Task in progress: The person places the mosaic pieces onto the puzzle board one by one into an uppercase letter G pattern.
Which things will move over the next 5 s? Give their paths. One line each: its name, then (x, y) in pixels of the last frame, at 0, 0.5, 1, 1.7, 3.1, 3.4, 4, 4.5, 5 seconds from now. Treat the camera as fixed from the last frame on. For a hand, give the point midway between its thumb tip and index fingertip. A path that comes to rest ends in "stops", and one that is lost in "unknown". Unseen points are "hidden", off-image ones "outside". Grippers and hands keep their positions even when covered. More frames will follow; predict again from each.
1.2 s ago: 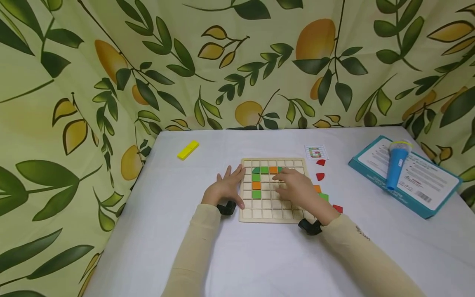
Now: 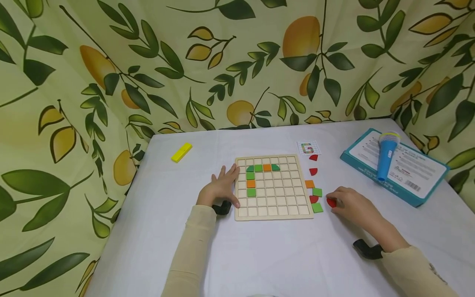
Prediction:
red quarter-circle tile: (331, 201) (331, 201) (297, 196) (256, 201) stops
right hand: (332, 207) (332, 207) (298, 200) (257, 203) (267, 194) (297, 188) (324, 193) (322, 195) (314, 191)

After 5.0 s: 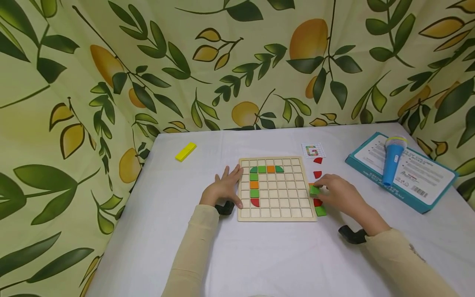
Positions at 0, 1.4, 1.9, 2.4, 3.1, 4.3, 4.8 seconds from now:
green square tile: (314, 191) (264, 203) stops
orange square tile: (313, 187) (313, 187) (313, 187) (313, 187) (315, 187) (275, 201) (274, 202)
right hand: (318, 194) (268, 205) (294, 192) (314, 189) (318, 191) (277, 204) (275, 206)

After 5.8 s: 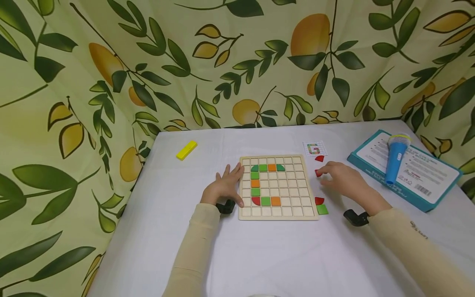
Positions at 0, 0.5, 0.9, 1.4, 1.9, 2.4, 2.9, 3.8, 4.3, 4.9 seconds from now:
red quarter-circle tile: (318, 173) (319, 172) (319, 171) (309, 176) (290, 197) (285, 200) stops
right hand: (323, 182) (324, 174) (321, 175) (310, 181) (291, 200) (286, 204) (285, 203) (320, 201) (326, 213) (328, 212)

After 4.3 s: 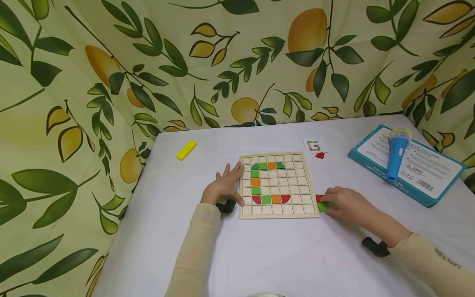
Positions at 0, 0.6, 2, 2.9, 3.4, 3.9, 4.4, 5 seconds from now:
green square tile: (323, 206) (327, 205) (284, 188) stops
right hand: (327, 210) (329, 209) (286, 191) (288, 191) (316, 194) (321, 202) (323, 200) (318, 193)

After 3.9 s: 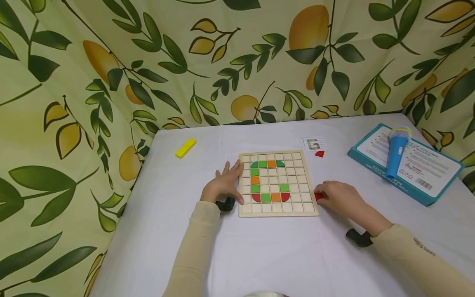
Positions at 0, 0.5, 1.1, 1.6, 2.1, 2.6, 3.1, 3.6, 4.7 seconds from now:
red quarter-circle tile: (318, 196) (320, 194) (317, 188) (290, 176) (282, 178) stops
red quarter-circle tile: (320, 153) (320, 153) (320, 153) (320, 153) (320, 153) (320, 153) (320, 154) (319, 154) (281, 170)
right hand: (320, 200) (323, 198) (317, 192) (291, 181) (281, 181) (281, 181) (310, 160) (325, 155) (283, 173)

